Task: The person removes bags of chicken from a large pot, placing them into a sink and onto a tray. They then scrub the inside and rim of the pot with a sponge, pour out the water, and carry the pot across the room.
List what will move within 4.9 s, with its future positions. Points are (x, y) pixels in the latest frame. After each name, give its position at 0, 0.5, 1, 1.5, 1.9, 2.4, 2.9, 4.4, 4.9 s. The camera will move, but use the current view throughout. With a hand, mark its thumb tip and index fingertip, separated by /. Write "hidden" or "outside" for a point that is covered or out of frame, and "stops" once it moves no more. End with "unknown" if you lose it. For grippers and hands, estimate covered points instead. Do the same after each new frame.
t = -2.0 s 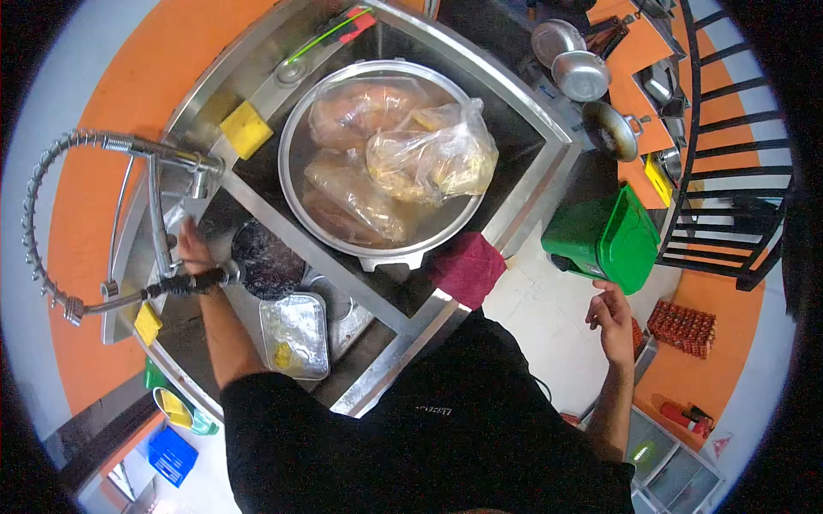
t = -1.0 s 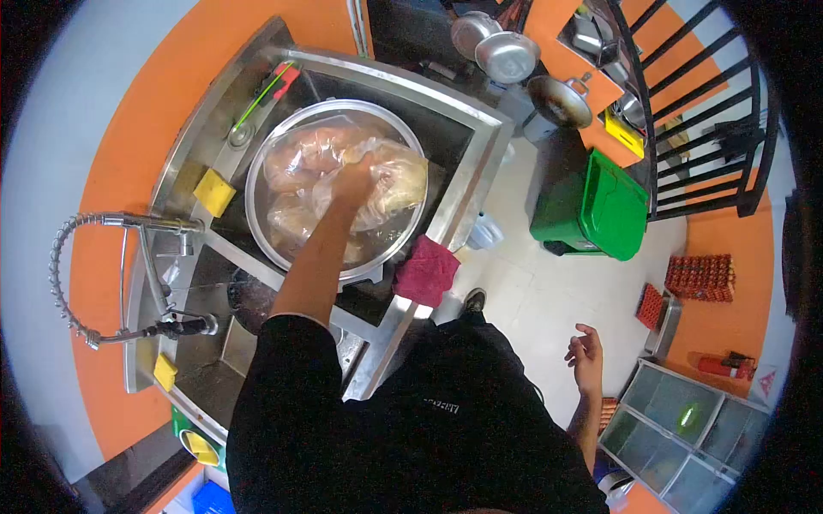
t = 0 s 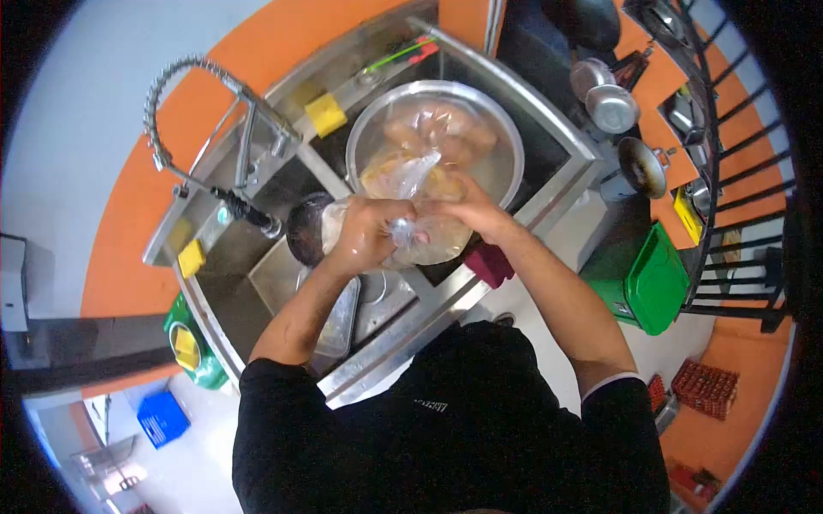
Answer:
large clear bag of yellow and pale meat: (405, 218) (387, 238) (387, 247) (390, 251) (394, 250) (405, 251) (410, 278) (405, 283) (380, 288)
left hand: (421, 236)/(408, 228) (404, 296)/(387, 283) (401, 307)/(385, 286) (351, 231)/(315, 203) (360, 247)/(346, 217) (354, 256)/(344, 239) (333, 228)/(331, 228) (342, 269)/(368, 266) (342, 277)/(363, 272)
right hand: (429, 205)/(441, 176) (409, 259)/(443, 185) (408, 266)/(431, 191) (412, 269)/(436, 192) (420, 260)/(439, 188) (425, 260)/(439, 187) (476, 246)/(455, 247) (438, 263)/(446, 220) (418, 302)/(399, 256)

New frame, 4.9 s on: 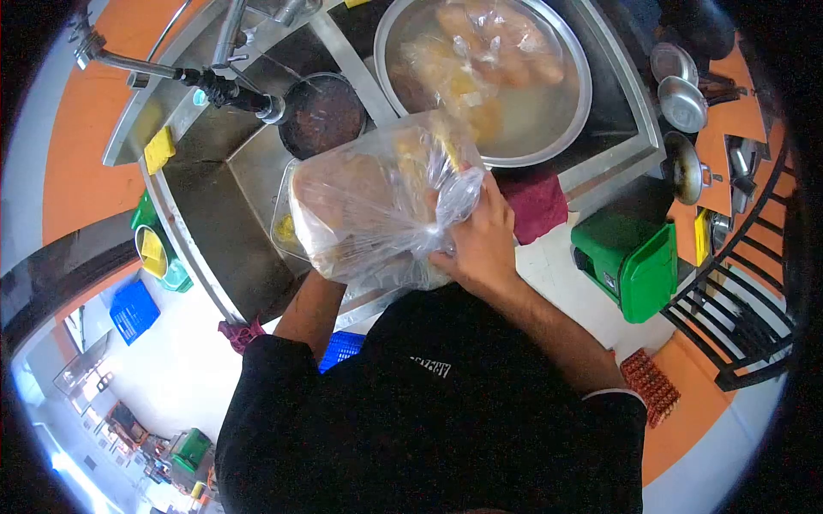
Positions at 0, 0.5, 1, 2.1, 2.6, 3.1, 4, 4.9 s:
large clear bag of yellow and pale meat: (386, 203) (380, 221) (365, 222) (271, 187) stops
left hand: (345, 190)/(371, 184) (343, 202)/(364, 192) (303, 303)/(293, 295) (307, 312)/(300, 301) (310, 308)/(301, 300) (331, 288)/(311, 292) stops
right hand: (446, 255)/(438, 193) (420, 266)/(421, 247) (303, 248)/(292, 242) (242, 194)/(243, 176) (555, 68)/(552, 78) (534, 76)/(532, 77) (496, 61)/(520, 27) (541, 77)/(551, 53)

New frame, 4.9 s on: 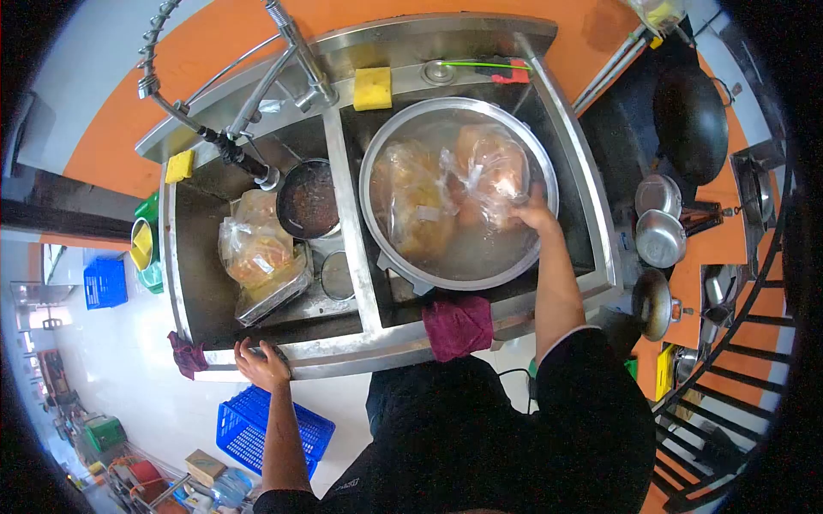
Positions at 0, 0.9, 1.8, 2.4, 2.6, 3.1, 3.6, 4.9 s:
clear bag of pink chicken: (491, 173) (484, 187) (490, 211) (479, 229) (466, 235) (393, 234) (250, 259) (258, 269)
clear bag of yellowish chicken: (414, 197) (414, 197) (414, 197) (414, 197) (414, 197) (414, 197) (414, 197) (443, 178)
right hand: (507, 208)/(526, 186) (486, 202)/(477, 185) (524, 236)/(517, 221) (501, 251)/(501, 231) (490, 221)/(486, 208) (401, 206)/(404, 194) (207, 237)/(212, 234) (447, 212)/(434, 183)

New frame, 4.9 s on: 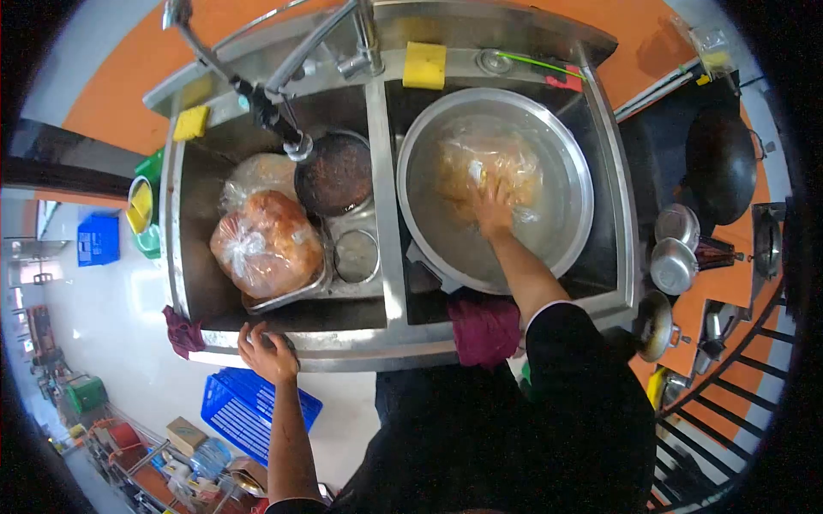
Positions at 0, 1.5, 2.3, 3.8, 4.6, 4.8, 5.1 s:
clear bag of yellowish chicken: (486, 173) (517, 215) (515, 222) (489, 201) (469, 214) stops
left hand: (271, 335)/(264, 328) (312, 323)/(292, 316) (488, 230)/(494, 227) (485, 230)/(487, 225) (487, 234)/(482, 225) (488, 236)/(480, 224) (498, 239)/(485, 228)
right hand: (480, 208)/(473, 176) (516, 219)/(523, 211) (522, 247)/(521, 240) (501, 225)/(502, 221) (495, 235)/(495, 233) (488, 238)/(491, 232) (490, 236)/(498, 232)

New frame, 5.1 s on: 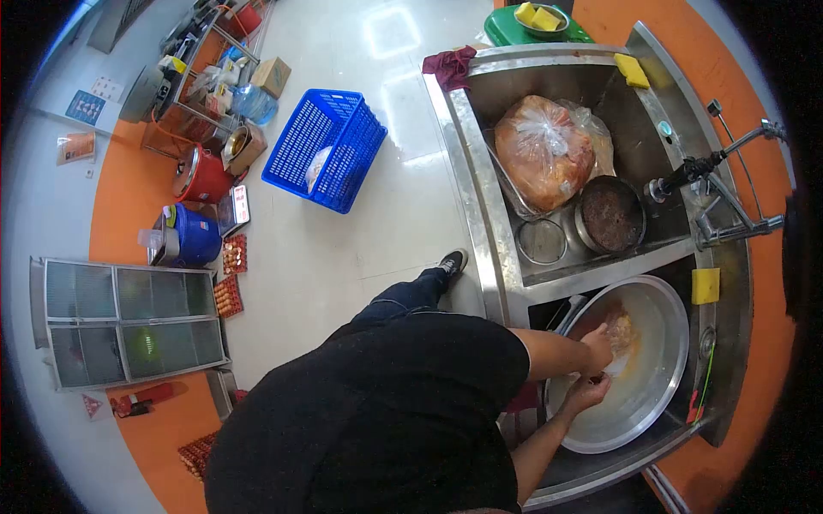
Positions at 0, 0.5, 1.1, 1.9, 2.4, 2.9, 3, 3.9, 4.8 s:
clear bag of yellowish chicken: (615, 341) (614, 346) (615, 352) (611, 352) (608, 353) (608, 363) (610, 363) (619, 371) (617, 381)
left hand: (589, 375)/(594, 361) (596, 370)/(598, 370) (595, 387)/(601, 378) (596, 388)/(597, 379) (593, 385)/(595, 375) (601, 379)/(603, 376) (601, 378)/(602, 377) (608, 390)/(608, 382) (602, 395)/(607, 391)
right hand: (595, 367)/(597, 373) (595, 381)/(597, 383) (598, 386)/(603, 386) (596, 385)/(601, 388) (596, 383)/(601, 387) (596, 387)/(599, 388) (597, 389)/(601, 391) (601, 394)/(608, 395) (604, 398)/(603, 402)

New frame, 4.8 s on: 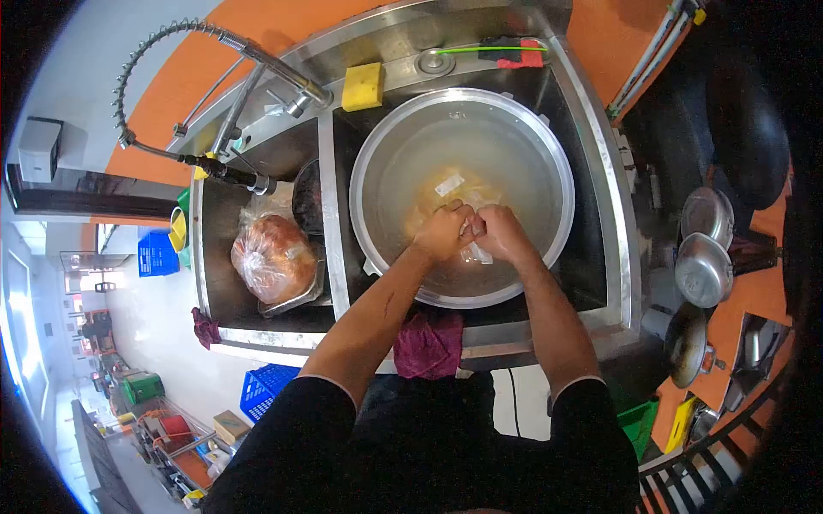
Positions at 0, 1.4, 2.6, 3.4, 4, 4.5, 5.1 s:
clear bag of yellowish chicken: (457, 212) (463, 214) (457, 225) (457, 234) (444, 240) (447, 241) (429, 240)
left hand: (471, 233)/(469, 224) (469, 234)/(468, 230) (463, 227)/(461, 221) (434, 251)/(432, 235) (384, 243)/(377, 239) (365, 247)/(360, 248) (374, 228)/(359, 208)
right hand: (479, 227)/(483, 229) (476, 238)/(480, 234) (473, 237)/(482, 234) (497, 227)/(491, 209) (510, 209)/(508, 191) (551, 201)/(549, 190) (429, 229)/(427, 224)

